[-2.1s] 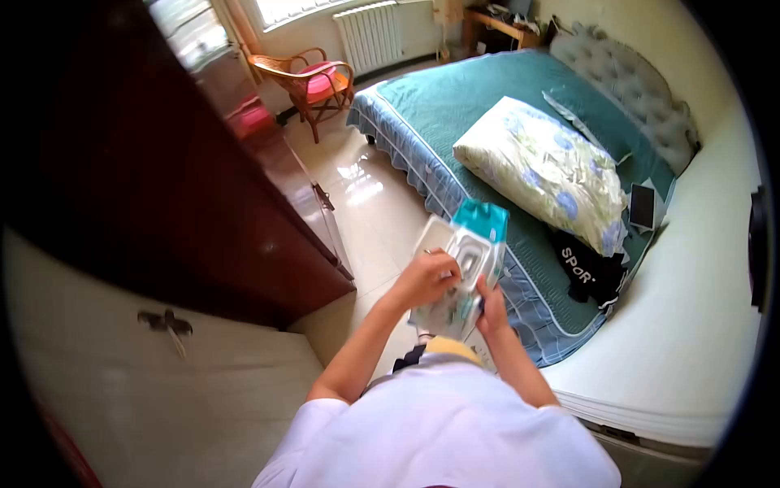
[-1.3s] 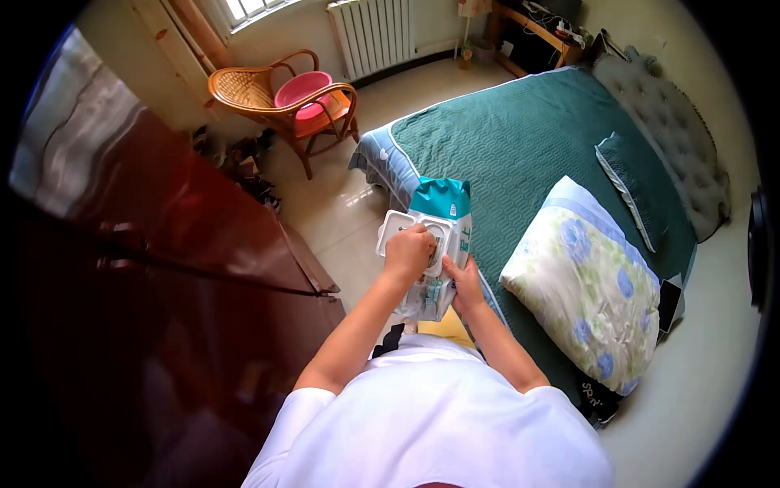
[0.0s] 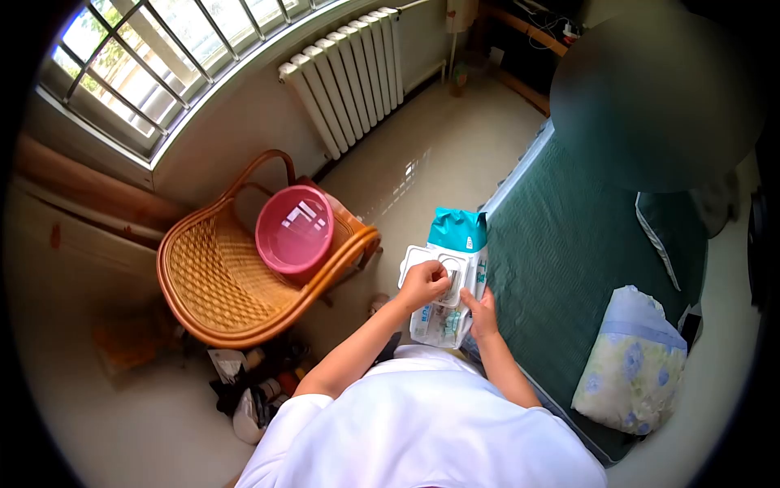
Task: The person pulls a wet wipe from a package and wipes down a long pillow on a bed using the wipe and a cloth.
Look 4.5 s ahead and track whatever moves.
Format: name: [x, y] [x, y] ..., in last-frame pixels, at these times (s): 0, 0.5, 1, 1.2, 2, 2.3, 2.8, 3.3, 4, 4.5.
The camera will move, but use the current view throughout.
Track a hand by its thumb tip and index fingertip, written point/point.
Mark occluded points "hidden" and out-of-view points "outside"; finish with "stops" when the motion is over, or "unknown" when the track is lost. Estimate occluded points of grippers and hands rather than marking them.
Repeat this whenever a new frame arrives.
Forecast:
teal and white wet wipe package: [448, 277] [401, 223] [423, 128] [432, 89] [392, 1] [379, 7] outside outside outside hidden
white wet wipe: hidden hidden [425, 152] [429, 95] [368, 39] [364, 17] [377, 25] [377, 20] [543, 7] [584, 28]
left hand: [446, 280]/[443, 279] [408, 238]/[404, 237] [426, 147]/[425, 150] [427, 84]/[428, 86] [350, 34]/[354, 37] [358, 16]/[359, 18] [379, 14]/[378, 10] [380, 8]/[373, 8] [541, 1]/[540, 0] [582, 25]/[582, 27]
right hand: [463, 289]/[467, 276] [421, 250]/[430, 241] [431, 172]/[447, 159] [441, 129]/[447, 122] [395, 20]/[400, 17] [383, 24]/[392, 26] [385, 17]/[392, 25] [384, 14]/[390, 19] [546, 11]/[546, 14] [592, 31]/[593, 35]

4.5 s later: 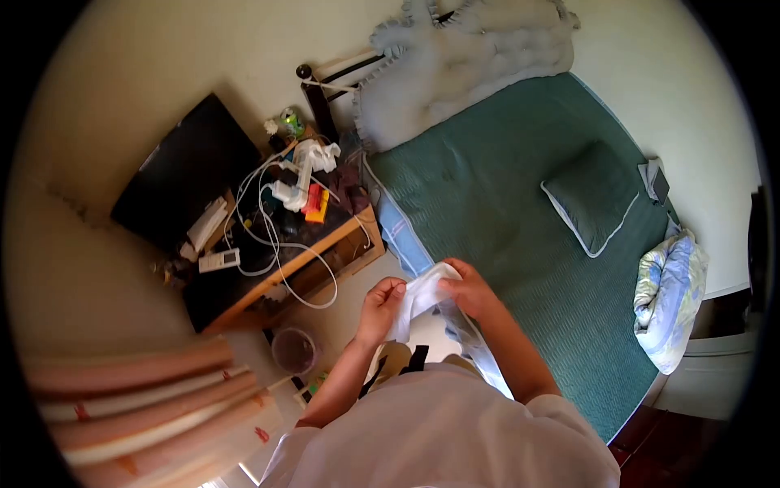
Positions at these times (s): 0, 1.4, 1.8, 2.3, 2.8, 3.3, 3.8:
white wet wipe: [420, 294] [514, 110] [516, 69] [486, 42] [514, 8] outside outside
left hand: [402, 286]/[407, 290] [506, 99]/[503, 91] [501, 60]/[501, 55] [473, 34]/[473, 26] [469, 16]/[465, 7] [473, 5]/[468, 5] [462, 0]/outside
right hand: [439, 281]/[435, 270] [521, 116]/[521, 121] [527, 67]/[526, 65] [498, 51]/[496, 42] [526, 3]/[521, 5] outside outside

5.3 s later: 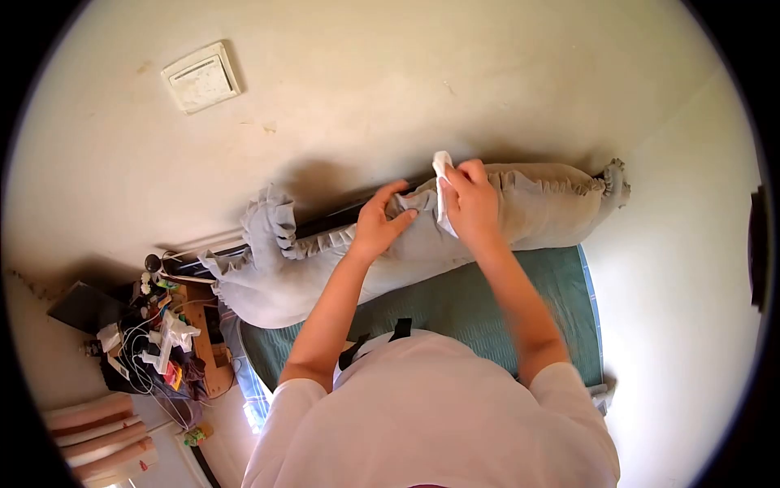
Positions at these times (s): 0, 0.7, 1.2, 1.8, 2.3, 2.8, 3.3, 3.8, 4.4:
white wet wipe: [444, 189] [410, 168] [471, 180] [474, 184] [414, 207] [460, 198] [448, 189] [474, 171] [518, 200]
long gray ruffled headboard pillow: [420, 232] [412, 234] [417, 234] [424, 230] [421, 229] [428, 231] [433, 228] [439, 224] [446, 224]
left hand: [402, 204]/[402, 195] [398, 197]/[412, 190] [402, 196]/[416, 191] [410, 191]/[417, 198] [415, 183]/[424, 187] [440, 187]/[440, 187] [436, 181]/[442, 185] [437, 179]/[445, 185] [458, 184]/[462, 178]
right hand: [444, 185]/[442, 173] [419, 173]/[415, 162] [473, 170]/[473, 163] [474, 176]/[479, 164] [428, 193]/[426, 181] [469, 194]/[476, 181] [455, 187]/[455, 176] [474, 173]/[474, 166] [519, 193]/[527, 179]

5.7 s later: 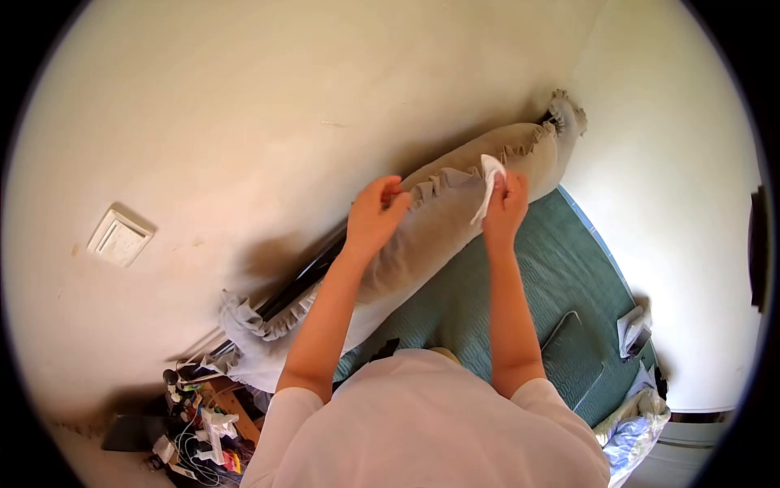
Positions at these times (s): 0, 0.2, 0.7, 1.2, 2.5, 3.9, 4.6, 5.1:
white wet wipe: [487, 183] [451, 198] [423, 193] [422, 176] [436, 195] [438, 186] [364, 243] [346, 237]
long gray ruffled headboard pillow: [412, 242] [422, 239] [421, 242] [418, 246] [423, 243] [417, 244] [353, 287] [345, 287]
left hand: [401, 195]/[399, 185] [426, 188]/[423, 180] [418, 185]/[428, 181] [414, 186]/[427, 182] [435, 194]/[447, 180] [432, 171]/[445, 163] [329, 267]/[336, 269] [318, 260]/[325, 256]
right hand: [497, 174]/[493, 170] [462, 189]/[462, 177] [435, 184]/[432, 176] [430, 170]/[431, 161] [442, 176]/[440, 170] [440, 172]/[438, 166] [356, 228]/[353, 221] [336, 219]/[339, 215]

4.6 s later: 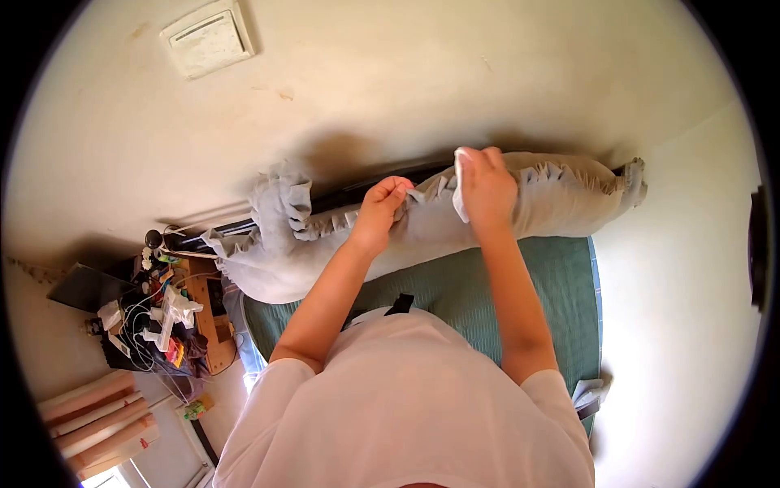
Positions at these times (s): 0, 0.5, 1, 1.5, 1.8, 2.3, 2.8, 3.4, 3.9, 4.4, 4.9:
white wet wipe: [459, 185] [443, 171] [457, 169] [426, 174] [411, 185] [450, 169] [418, 190] [402, 164] [416, 222] [426, 195] [381, 225]
long gray ruffled headboard pillow: [424, 222] [416, 218] [408, 223] [404, 225] [401, 224] [399, 227] [392, 226] stops
left hand: [408, 190]/[414, 196] [399, 179]/[409, 179] [378, 181]/[392, 177] [403, 206]/[409, 209] [403, 201]/[414, 199] [374, 192]/[381, 176] [389, 211]/[398, 210] [365, 232]/[393, 248] [380, 210]/[402, 212] [371, 218]/[378, 209] [373, 217]/[372, 213]
right hand: [459, 168]/[460, 160] [443, 150]/[448, 147] [458, 141]/[458, 135] [423, 154]/[424, 145] [409, 169]/[411, 163] [450, 142]/[447, 135] [411, 174]/[409, 166] [388, 139]/[388, 134] [422, 236]/[411, 227] [432, 192]/[422, 176] [383, 217]/[378, 205]

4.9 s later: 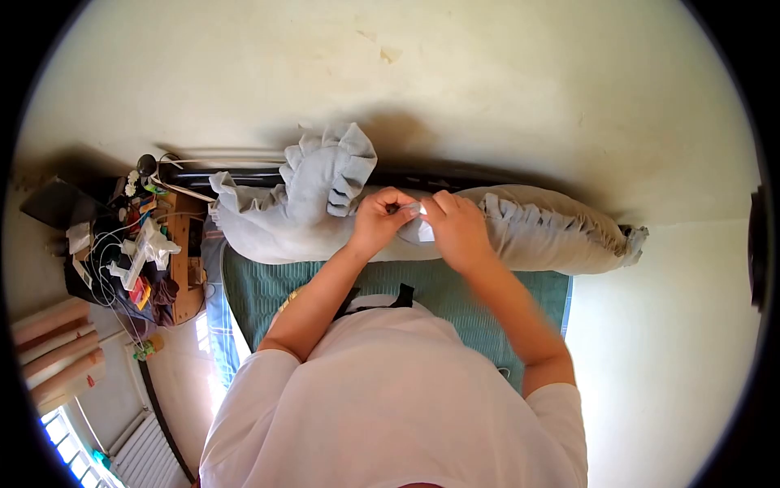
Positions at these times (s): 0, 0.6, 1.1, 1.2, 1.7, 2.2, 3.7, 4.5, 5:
white wet wipe: [424, 224] [493, 204] [467, 237] [454, 212] [486, 191] [457, 217] [488, 203] [461, 227] [504, 249]
long gray ruffled headboard pillow: [427, 229] [433, 233] [435, 230] [437, 231] [433, 226] [435, 226] [448, 228] [447, 230] [456, 225]
left hand: [412, 211]/[413, 206] [416, 224]/[416, 235] [426, 207]/[435, 216] [429, 213]/[437, 218] [433, 206]/[445, 233] [415, 216]/[417, 225] [456, 213]/[464, 233] [443, 220]/[448, 234] [475, 230]/[480, 244]
right hand: [428, 217]/[427, 203] [499, 195]/[496, 175] [468, 242]/[465, 231] [461, 224]/[460, 210] [497, 187]/[499, 169] [459, 223]/[458, 208] [496, 197]/[493, 185] [482, 229]/[477, 216] [509, 245]/[507, 235]

